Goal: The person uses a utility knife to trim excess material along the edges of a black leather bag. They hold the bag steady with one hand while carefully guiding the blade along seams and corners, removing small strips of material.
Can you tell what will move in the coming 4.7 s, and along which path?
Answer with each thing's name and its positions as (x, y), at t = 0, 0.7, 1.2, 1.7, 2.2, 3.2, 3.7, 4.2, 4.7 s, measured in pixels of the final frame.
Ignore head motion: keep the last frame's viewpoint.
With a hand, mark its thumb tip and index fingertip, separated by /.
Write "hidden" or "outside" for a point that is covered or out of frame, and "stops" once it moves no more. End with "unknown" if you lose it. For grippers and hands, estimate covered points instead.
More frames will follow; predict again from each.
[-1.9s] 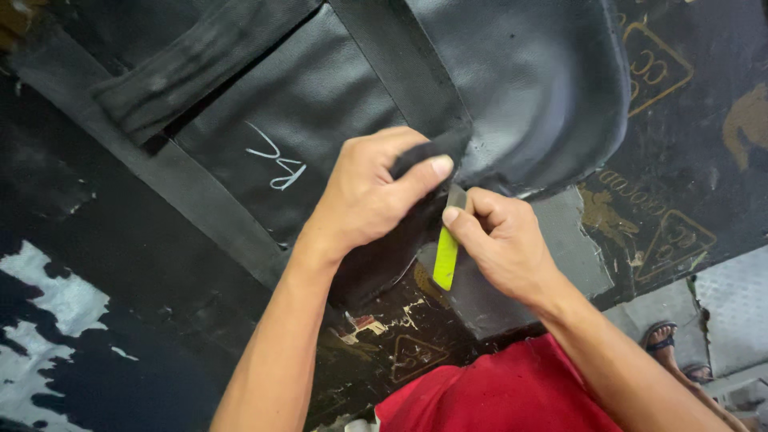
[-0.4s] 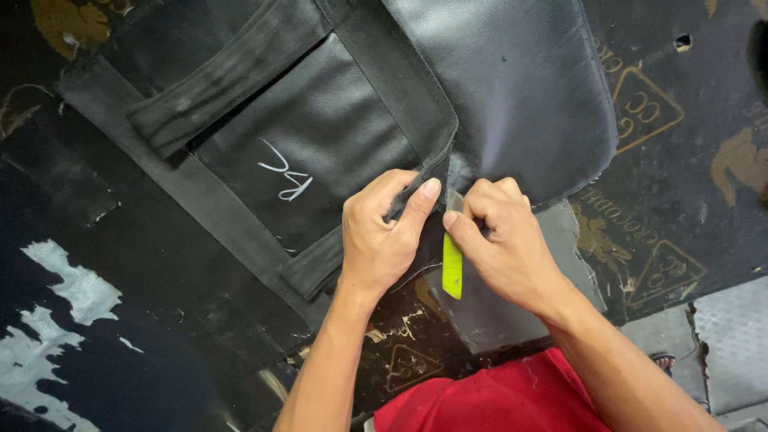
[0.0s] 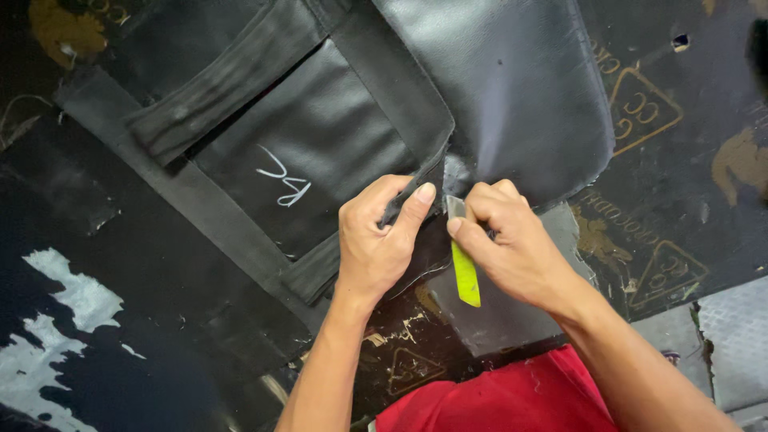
yellow-green utility knife: (462, 254) (465, 258) (467, 253) (472, 258) (467, 262) (453, 250) (468, 261) (447, 244) (466, 261)
left hand: (428, 187)/(425, 185) (429, 189)/(422, 187) (424, 187)/(422, 187) (422, 188)/(422, 188) (420, 189)/(421, 191) (414, 190)/(418, 192) (407, 189)/(412, 195) (411, 193)/(414, 198) (407, 195)/(411, 198)
right hand: (451, 224)/(477, 236) (453, 232)/(478, 238) (455, 225)/(475, 237) (457, 229)/(479, 241) (450, 233)/(473, 243) (444, 219)/(461, 237) (453, 225)/(475, 243) (440, 209)/(460, 227) (452, 225)/(468, 243)

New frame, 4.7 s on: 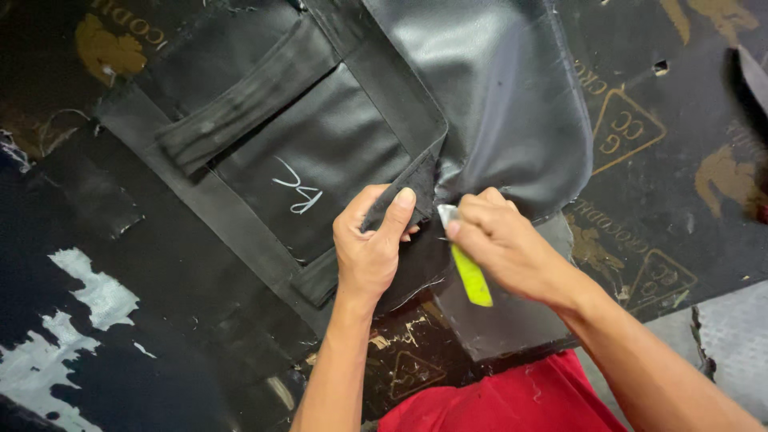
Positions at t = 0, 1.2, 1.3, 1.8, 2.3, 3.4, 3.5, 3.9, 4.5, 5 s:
black leather bag: (366, 139) (419, 117) (416, 110) (398, 93) (390, 96) (387, 93) (387, 91) (389, 95) (389, 94) (393, 99)
yellow-green utility knife: (464, 258) (530, 178) (522, 183) (489, 177) (484, 190) (475, 195) (473, 196) (474, 196) (467, 199) (508, 163)
left hand: (409, 194)/(413, 198) (519, 128)/(491, 145) (510, 125)/(469, 153) (470, 136)/(443, 163) (461, 137)/(425, 159) (451, 135)/(452, 152) (451, 135)/(452, 154) (449, 134)/(447, 153) (441, 127)/(445, 146) (457, 141)/(455, 154)
right hand: (451, 224)/(467, 241) (538, 104)/(522, 97) (525, 112)/(510, 101) (486, 134)/(496, 143) (480, 154)/(489, 159) (471, 160)/(481, 164) (469, 162)/(481, 164) (468, 160)/(479, 164) (463, 166)/(476, 171) (532, 135)/(518, 146)

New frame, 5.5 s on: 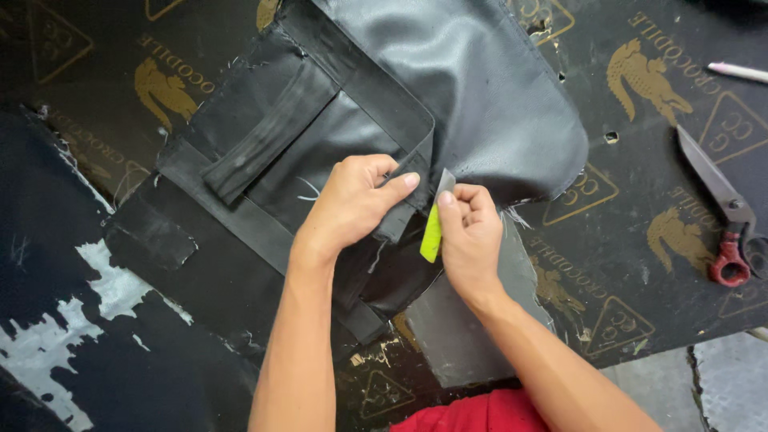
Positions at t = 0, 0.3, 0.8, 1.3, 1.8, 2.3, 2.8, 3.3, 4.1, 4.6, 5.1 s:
black leather bag: (372, 144) (370, 141) (370, 150) (374, 151) (373, 138) (367, 133) (379, 170) (373, 195) (370, 201) stops
yellow-green utility knife: (436, 218) (431, 224) (494, 205) (500, 202) (445, 202) (431, 196) (492, 204) hidden hidden hidden hidden
left hand: (416, 179)/(406, 187) (410, 177)/(388, 190) (434, 192)/(430, 188) (449, 208)/(432, 164) (434, 181)/(404, 174) (423, 163)/(418, 153) (425, 228)/(416, 230) (419, 222)/(399, 237) (419, 226)/(400, 242) stops
right hand: (443, 188)/(442, 189) (433, 200)/(440, 202) (504, 179)/(493, 179) (505, 193)/(495, 177) (444, 195)/(441, 205) (426, 191)/(434, 208) (496, 214)/(491, 203) (470, 232)/(455, 224) (467, 230)/(456, 221) (470, 229)/(449, 222) (469, 235)/(442, 229)

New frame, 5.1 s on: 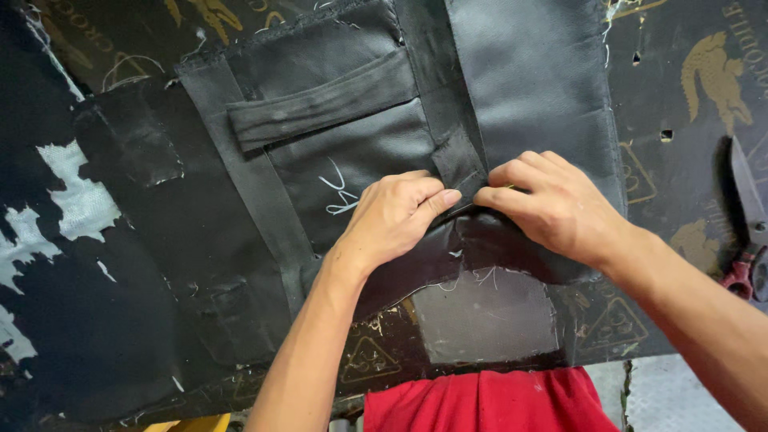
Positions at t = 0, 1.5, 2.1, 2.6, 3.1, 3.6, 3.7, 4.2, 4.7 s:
right hand: (506, 208)/(481, 197) (501, 213)/(486, 205) (493, 208)/(482, 197) (493, 209)/(480, 198) (490, 206)/(480, 196) (492, 208)/(481, 197) (487, 210)/(476, 199) (494, 214)/(480, 204) (496, 215)/(486, 206)

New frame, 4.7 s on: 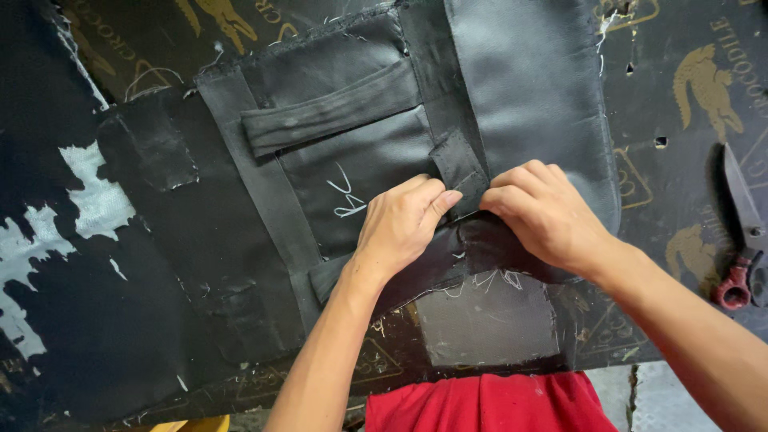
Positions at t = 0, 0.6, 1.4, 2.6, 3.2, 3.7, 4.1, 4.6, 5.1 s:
yellow-green utility knife: hidden (537, 186) (487, 226) hidden hidden hidden hidden (515, 192) (534, 221)
left hand: (457, 195)/(431, 206) (463, 204)/(442, 208) (450, 207)/(437, 216) (449, 205)/(432, 217) (449, 205)/(432, 218) (447, 205)/(432, 217) (448, 206)/(433, 218) (450, 219)/(435, 230) (481, 231)/(476, 215)
right hand: (497, 213)/(487, 203) (542, 189)/(542, 175) (492, 239)/(486, 227) (515, 219)/(483, 212) (516, 220)/(485, 211) (499, 224)/(475, 215) (506, 225)/(481, 216) (532, 205)/(531, 188) (548, 208)/(534, 216)

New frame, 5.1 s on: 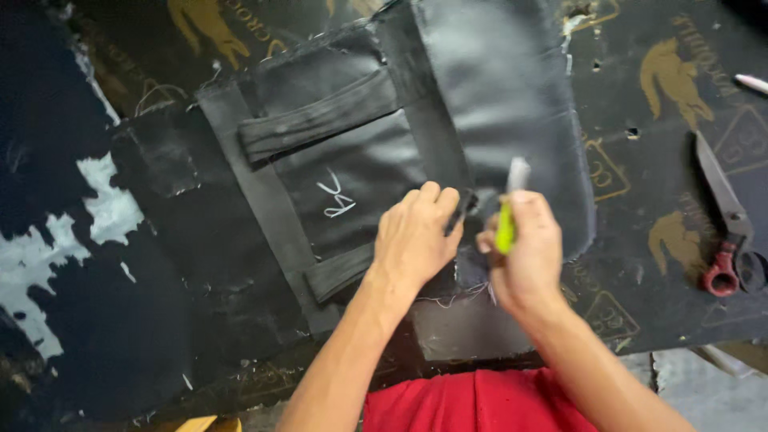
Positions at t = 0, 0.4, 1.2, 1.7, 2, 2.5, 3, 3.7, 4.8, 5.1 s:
black leather bag: (394, 163) (399, 164) (400, 171) (398, 170) (397, 170) (398, 170) (400, 171) (394, 183) (384, 230) (384, 221)
yellow-green utility knife: (509, 209) (470, 229) (443, 251) (445, 266) (441, 261) (443, 275) (558, 207) (548, 201) (473, 165) (462, 123)
left hand: (458, 220)/(452, 205) (439, 205)/(436, 212) (437, 210)/(433, 217) (435, 210)/(430, 220) (437, 210)/(433, 217) (435, 210)/(431, 218) (500, 245)/(503, 215) (465, 205)/(464, 197) (396, 100)/(385, 87) (402, 78)/(392, 85)
right hand: (521, 195)/(508, 204) (473, 214)/(474, 227) (446, 237)/(442, 255) (447, 251)/(454, 272) (444, 248)/(454, 271) (446, 263)/(455, 283) (567, 188)/(548, 190) (547, 183)/(560, 198) (473, 169)/(467, 159) (462, 128)/(454, 118)

